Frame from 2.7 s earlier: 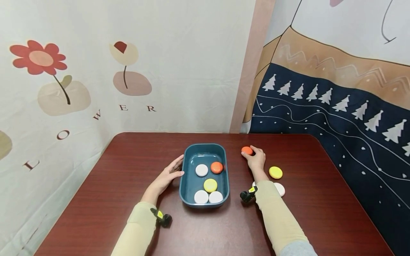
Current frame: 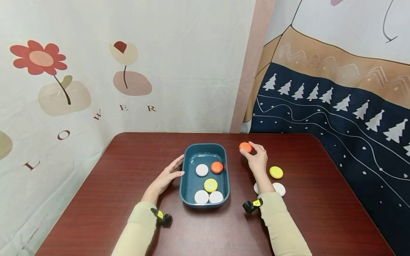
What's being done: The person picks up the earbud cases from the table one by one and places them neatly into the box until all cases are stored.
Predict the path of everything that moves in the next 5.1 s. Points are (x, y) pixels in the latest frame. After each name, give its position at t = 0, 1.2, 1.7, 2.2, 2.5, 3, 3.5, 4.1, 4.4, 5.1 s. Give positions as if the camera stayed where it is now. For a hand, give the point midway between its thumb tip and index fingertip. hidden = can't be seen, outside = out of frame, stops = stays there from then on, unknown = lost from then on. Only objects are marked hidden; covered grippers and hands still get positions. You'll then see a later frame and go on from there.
round orange earbud case: (245, 147) (236, 149) (226, 154) (218, 158) (214, 162) (207, 168) (201, 172) (197, 176) (197, 184) (194, 182)
right hand: (240, 145) (230, 147) (221, 152) (212, 157) (207, 161) (200, 168) (193, 172) stops

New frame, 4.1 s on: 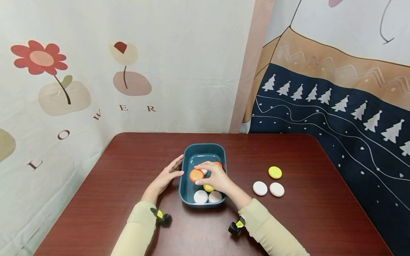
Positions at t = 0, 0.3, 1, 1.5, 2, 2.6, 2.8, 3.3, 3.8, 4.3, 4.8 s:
right hand: (189, 176) (189, 176) (190, 173) (196, 169) (203, 166) (214, 164) (218, 163) (230, 161) (246, 158) (260, 156) (268, 158)

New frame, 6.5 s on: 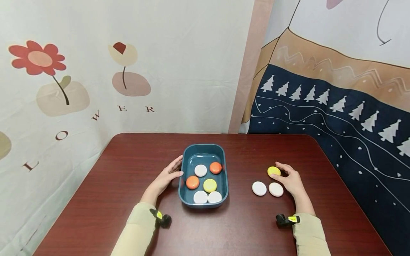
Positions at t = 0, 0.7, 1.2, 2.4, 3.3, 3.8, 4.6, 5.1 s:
round yellow earbud case: (274, 172) (274, 172) (274, 172) (269, 168) (255, 164) (243, 164) (225, 167) (220, 169)
right hand: (268, 168) (268, 170) (269, 170) (263, 166) (248, 162) (236, 162) (218, 166) (212, 168)

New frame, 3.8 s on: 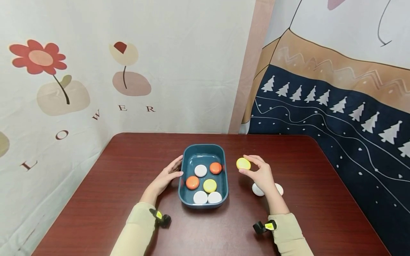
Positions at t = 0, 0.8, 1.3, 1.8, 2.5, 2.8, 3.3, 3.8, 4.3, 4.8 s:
round yellow earbud case: (243, 164) (225, 167) (220, 169) (217, 170) (212, 174) stops
right hand: (236, 162) (218, 166) (212, 169) (209, 170) (209, 170) (210, 170) (217, 171) (227, 170) (238, 174) (246, 178)

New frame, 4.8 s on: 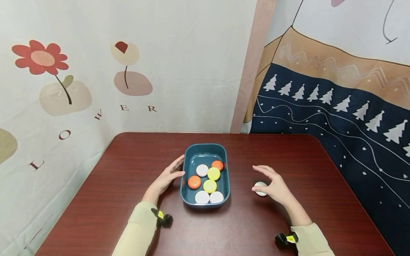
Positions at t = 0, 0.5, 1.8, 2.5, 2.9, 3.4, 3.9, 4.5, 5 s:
round white earbud case: (261, 188) (261, 188) (261, 189) (262, 188) (262, 187) (260, 183) (257, 178) (249, 171) (242, 169)
right hand: (248, 178) (253, 183) (254, 189) (254, 188) (254, 187) (252, 183) (249, 178) (241, 171) (233, 168)

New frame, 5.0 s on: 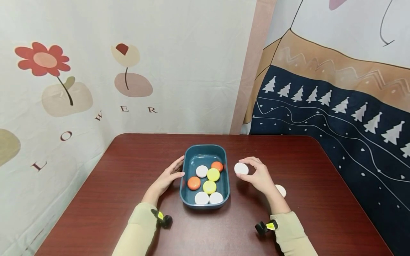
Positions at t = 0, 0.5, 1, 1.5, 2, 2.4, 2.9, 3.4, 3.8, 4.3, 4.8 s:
round white earbud case: (241, 169) (234, 165) (226, 161) (218, 158) (213, 156) (211, 157) (209, 156) (199, 161) (196, 162) stops
right hand: (232, 168) (225, 164) (218, 159) (210, 157) (205, 156) (203, 156) (201, 155) (202, 153) (204, 153) (205, 151) (212, 153)

